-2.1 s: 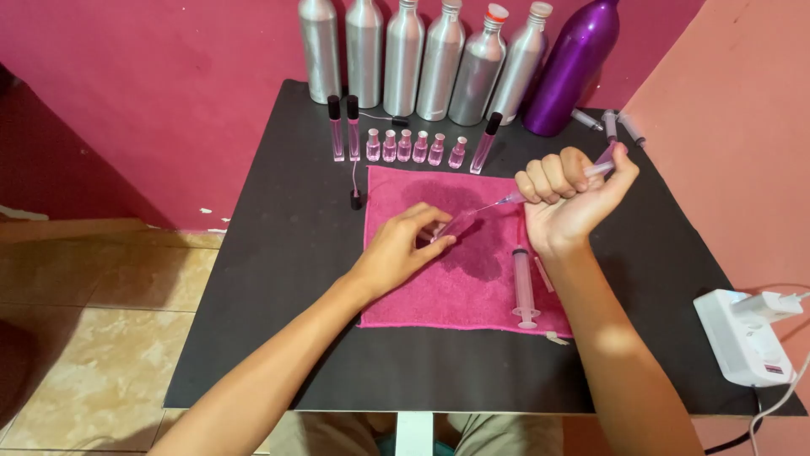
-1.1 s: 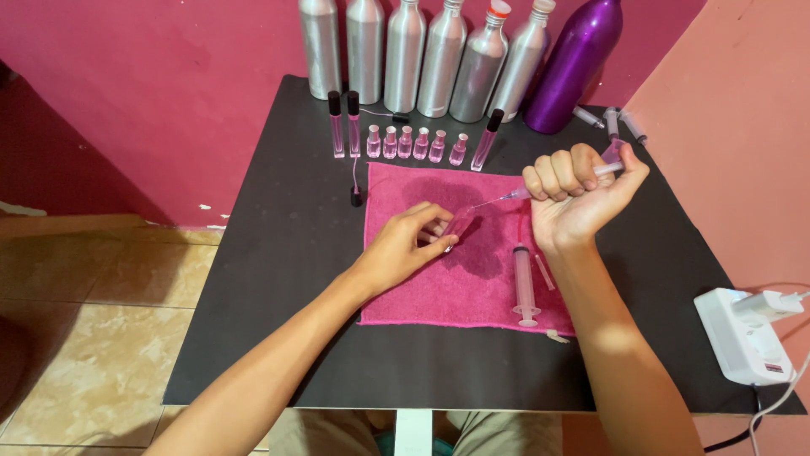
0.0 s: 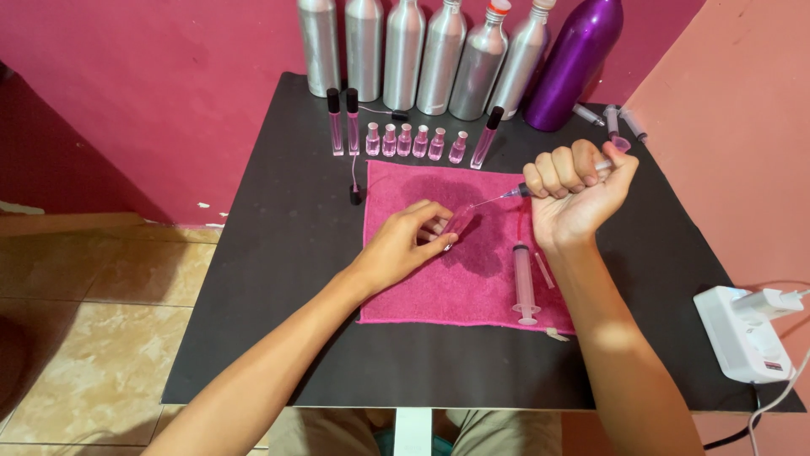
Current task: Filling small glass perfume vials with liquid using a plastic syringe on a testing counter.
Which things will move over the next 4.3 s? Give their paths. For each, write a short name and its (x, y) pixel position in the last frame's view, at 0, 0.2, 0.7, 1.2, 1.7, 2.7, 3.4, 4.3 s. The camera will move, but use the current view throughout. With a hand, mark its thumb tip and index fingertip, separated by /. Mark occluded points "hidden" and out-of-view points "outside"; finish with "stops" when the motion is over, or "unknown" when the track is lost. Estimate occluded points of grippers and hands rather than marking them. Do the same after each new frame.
plastic syringe with needle: (561, 179) (561, 178) (538, 168) (524, 183) (524, 189) (527, 191) (531, 190) (534, 189)
slim uncapped glass vial: (457, 225) (457, 226) (465, 240) (480, 262) (483, 266) (481, 267) (480, 261) (485, 261)
left hand: (453, 240)/(454, 222) (453, 241)/(454, 222) (464, 251)/(467, 233) (480, 274)/(486, 258) (484, 280)/(492, 265) (482, 272)/(480, 273) (484, 258)/(484, 269) (485, 301)/(503, 233)
right hand: (609, 145)/(594, 184) (607, 146)/(593, 185) (577, 140)/(554, 134) (546, 143)/(524, 148) (541, 143)/(516, 146) (549, 145)/(521, 143) (561, 147)/(531, 140) (569, 142)/(539, 158)

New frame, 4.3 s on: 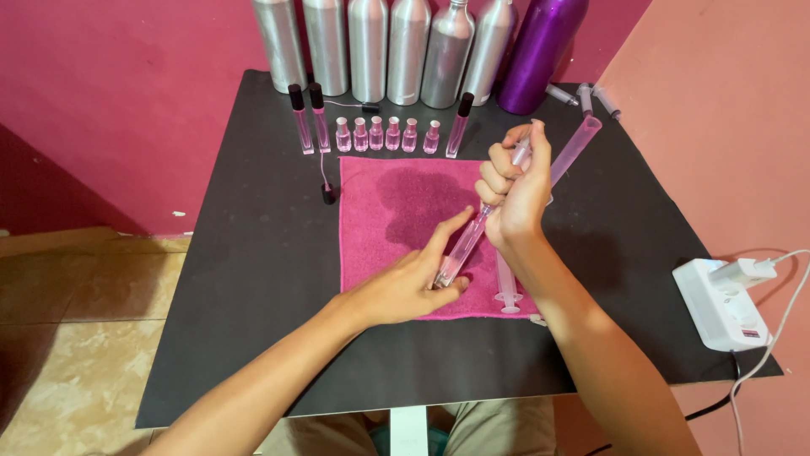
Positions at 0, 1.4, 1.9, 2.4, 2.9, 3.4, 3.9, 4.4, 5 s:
plastic syringe with needle: (506, 175) (443, 111) (485, 170) (483, 174) (482, 181) (481, 185) (490, 181) (469, 156) (496, 170)
slim uncapped glass vial: (461, 252) (395, 192) (436, 231) (425, 242) (423, 249) (423, 250) (428, 244) (425, 220) (447, 247)
left hand: (463, 293)/(477, 222) (402, 210)/(404, 175) (439, 248)/(436, 224) (375, 319)/(363, 256) (344, 293)/(361, 288) (368, 300)/(357, 293) (439, 269)/(416, 251) (430, 239)/(412, 236) (455, 272)/(450, 250)
right hand: (537, 124)/(509, 143) (475, 157)/(476, 116) (490, 148)/(480, 144) (489, 148)/(481, 148) (487, 159)/(482, 163) (489, 162)/(480, 164) (522, 152)/(490, 139) (489, 116)/(473, 113) (520, 119)/(494, 119)

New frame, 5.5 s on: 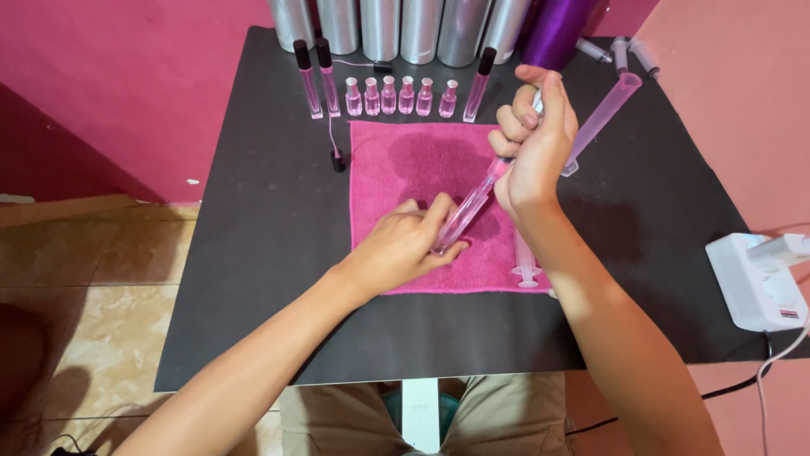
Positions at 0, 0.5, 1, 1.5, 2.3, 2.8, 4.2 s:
plastic syringe with needle: (518, 134) (520, 139) (520, 138) (521, 136) (501, 138) (509, 147) (518, 145)
left hand: (466, 248)/(452, 222) (466, 244)/(447, 228) (456, 244)/(447, 230) (460, 253)/(447, 227) (447, 249)/(436, 217) (457, 247)/(446, 220) (461, 250)/(447, 224)
right hand: (551, 74)/(521, 78) (555, 75)/(524, 77) (556, 73)/(525, 75) (557, 73)/(525, 71) (522, 101)/(503, 74) (536, 87)/(510, 84) (554, 81)/(523, 81)

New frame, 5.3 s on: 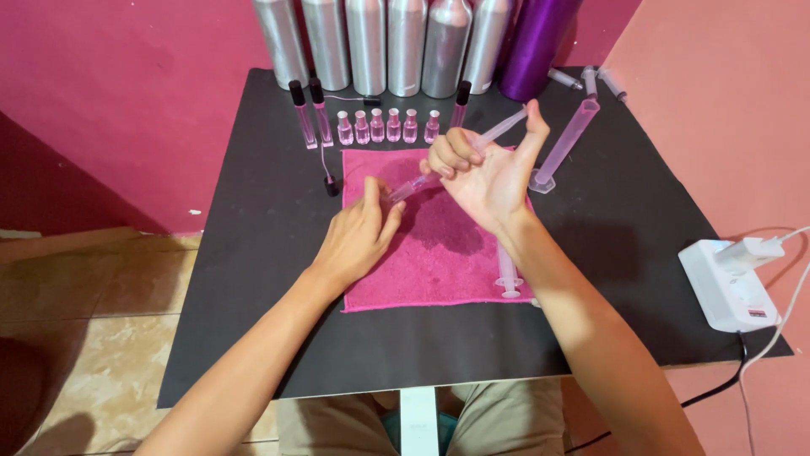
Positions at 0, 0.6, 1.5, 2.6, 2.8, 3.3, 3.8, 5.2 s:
plastic syringe with needle: (475, 146) (511, 145) (517, 144) (521, 143) (522, 143) (521, 145) (524, 145) (516, 151)
slim uncapped glass vial: (396, 195) (404, 191) (403, 192) (406, 192) (406, 193) (409, 194) (411, 193) (412, 203)
left hand: (404, 208)/(389, 198) (408, 204)/(403, 182) (408, 206)/(403, 184) (409, 207)/(404, 186) (410, 208)/(405, 187) (411, 209)/(407, 190) (412, 210)/(410, 190) (419, 215)/(413, 196)
right hand: (546, 103)/(483, 161) (590, 107)/(534, 156) (596, 107)/(543, 152) (588, 107)/(544, 153) (589, 107)/(547, 152) (584, 108)/(546, 153) (582, 107)/(549, 152) (575, 108)/(539, 162)

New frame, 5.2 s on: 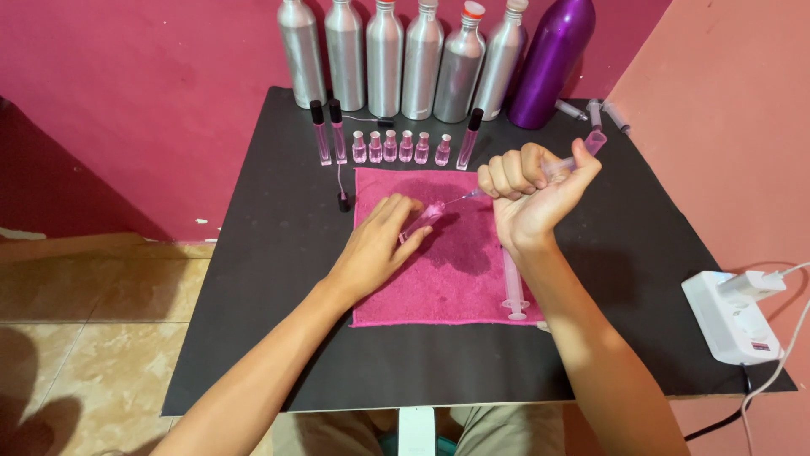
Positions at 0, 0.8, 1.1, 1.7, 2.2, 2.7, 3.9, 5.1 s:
slim uncapped glass vial: (421, 222) (422, 222) (422, 224) (424, 227) (424, 226) (424, 225) (437, 234) (440, 238)
left hand: (429, 233)/(423, 215) (428, 234)/(423, 216) (431, 233)/(420, 225) (432, 234)/(421, 224) (432, 234)/(421, 224) (433, 234)/(420, 225) (442, 242)/(429, 236) (444, 246)/(433, 238)
right hand: (582, 140)/(546, 189) (578, 141)/(547, 185) (571, 147)/(541, 191) (569, 149)/(541, 188) (565, 146)/(539, 188) (563, 148)/(540, 187) (569, 149)/(546, 194) (579, 146)/(526, 184)

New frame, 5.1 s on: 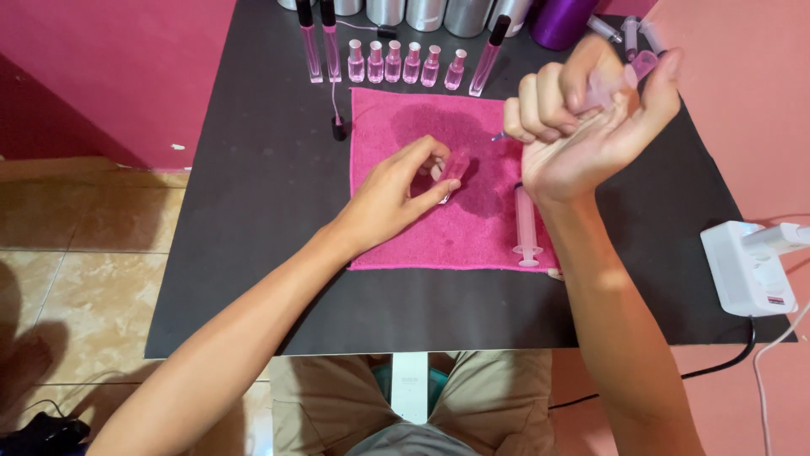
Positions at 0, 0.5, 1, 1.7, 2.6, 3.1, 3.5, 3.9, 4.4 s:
plastic syringe with needle: (567, 109) (490, 85) (481, 88) (495, 109) (538, 94) (529, 99) (526, 103) stops
slim uncapped glass vial: (453, 175) (451, 174) (456, 177) (461, 185) (475, 182) (469, 193) stops
left hand: (457, 184)/(444, 175) (456, 184)/(447, 171) (460, 193)/(454, 168) (468, 209)/(462, 177) (485, 208)/(484, 176) (465, 211)/(458, 195) (463, 212)/(454, 200) (461, 215)/(455, 194) (461, 217)/(456, 193)
right hand: (670, 54)/(576, 110) (508, 38)/(483, 35) (489, 43)/(451, 56) (511, 55)/(486, 81) (570, 38)/(549, 55) (560, 46)/(538, 62) (561, 50)/(536, 62) (556, 52)/(530, 62) (552, 53)/(524, 57)

